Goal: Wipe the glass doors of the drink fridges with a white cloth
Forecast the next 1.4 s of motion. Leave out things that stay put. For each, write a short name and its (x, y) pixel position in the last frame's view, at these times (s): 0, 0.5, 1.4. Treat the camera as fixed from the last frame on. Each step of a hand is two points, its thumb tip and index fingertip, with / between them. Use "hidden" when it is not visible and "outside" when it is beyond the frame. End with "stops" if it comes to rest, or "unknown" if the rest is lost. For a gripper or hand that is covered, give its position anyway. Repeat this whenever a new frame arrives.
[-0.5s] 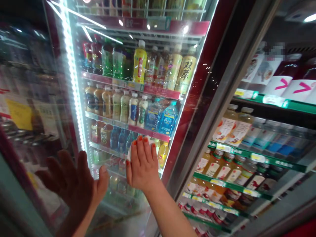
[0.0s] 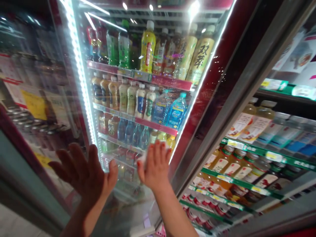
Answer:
white cloth: (151, 155) (151, 158) (151, 163)
right hand: (143, 159)/(152, 144) (156, 159)/(168, 147) (146, 160)/(151, 147)

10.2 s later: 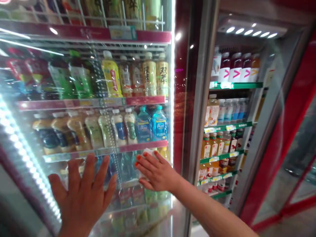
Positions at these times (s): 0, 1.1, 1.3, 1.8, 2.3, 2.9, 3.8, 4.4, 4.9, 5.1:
white cloth: (148, 157) (122, 150) (115, 148) (101, 152) (78, 178) (88, 181) (111, 175) (128, 159) (120, 121) (160, 141)
left hand: (114, 176)/(108, 159) (113, 169)/(98, 157) (98, 180)/(67, 176) (72, 220)/(14, 225) unknown
right hand: (141, 178)/(136, 159) (139, 86)/(148, 55) (107, 161)/(79, 152) (91, 176)/(60, 169) (80, 205)/(54, 178) (151, 150)/(141, 138) (152, 151)/(143, 143) (158, 152)/(155, 138) (161, 152)/(170, 134) (166, 152)/(180, 135)

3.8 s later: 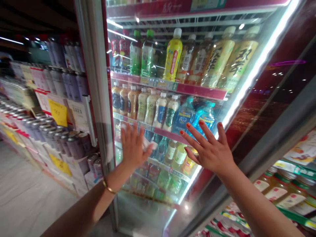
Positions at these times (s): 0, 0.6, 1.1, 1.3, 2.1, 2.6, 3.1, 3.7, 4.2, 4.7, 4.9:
white cloth: (145, 144) (162, 139) (170, 101) (200, 138) (220, 130) (181, 150) (138, 162) (142, 152) (151, 155) (161, 159) (142, 182)
left hand: (149, 150)/(142, 136) (168, 140)/(174, 121) (182, 120)/(194, 91) (196, 139)/(216, 119) (215, 138)/(234, 118) (183, 150)/(196, 134) (155, 156)/(146, 141) (142, 152)/(124, 141) unknown
right hand: (186, 144)/(180, 131) (192, 148)/(195, 132) (194, 150)/(216, 136) (200, 153)/(233, 143) (211, 159)/(258, 156) (202, 153)/(219, 143) (196, 152)/(207, 140) (198, 156)/(209, 141) (199, 153)/(209, 140) (200, 154)/(212, 142) (199, 156)/(212, 144)

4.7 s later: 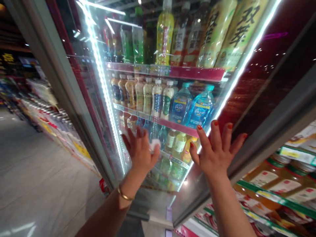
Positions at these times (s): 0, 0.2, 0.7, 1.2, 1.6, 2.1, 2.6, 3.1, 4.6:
white cloth: (153, 145) (134, 165) (104, 145) (133, 131) (127, 124) (140, 127) (181, 129) (205, 162) (243, 125)
left hand: (152, 147)/(138, 132) (140, 155)/(125, 142) (123, 146)/(93, 137) (143, 134)/(119, 119) (140, 127)/(118, 106) (149, 130)/(127, 113) (184, 135)/(181, 113) (178, 181)/(177, 159) (120, 149)/(102, 137)
right hand: (190, 141)/(197, 127) (189, 142)/(196, 128) (190, 144)/(198, 130) (188, 143)/(198, 131) (189, 142)/(198, 129) (199, 146)/(207, 130) (220, 159)/(253, 148) (186, 184)/(193, 162) (199, 129)/(224, 107)

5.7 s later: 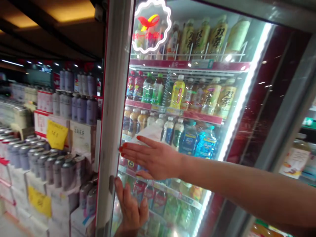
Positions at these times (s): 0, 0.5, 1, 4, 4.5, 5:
white cloth: (150, 137) (151, 163) (162, 139) (222, 219) (223, 228) (179, 195)
left hand: (141, 195)/(129, 188) (140, 201)/(120, 193) (140, 206)/(116, 191) (153, 190)/(157, 169) unknown
right hand: (134, 164)/(121, 145) (146, 186)/(132, 175) (140, 167)/(128, 152) (206, 221)/(229, 221) (206, 225)/(229, 230) (173, 206)/(185, 194)

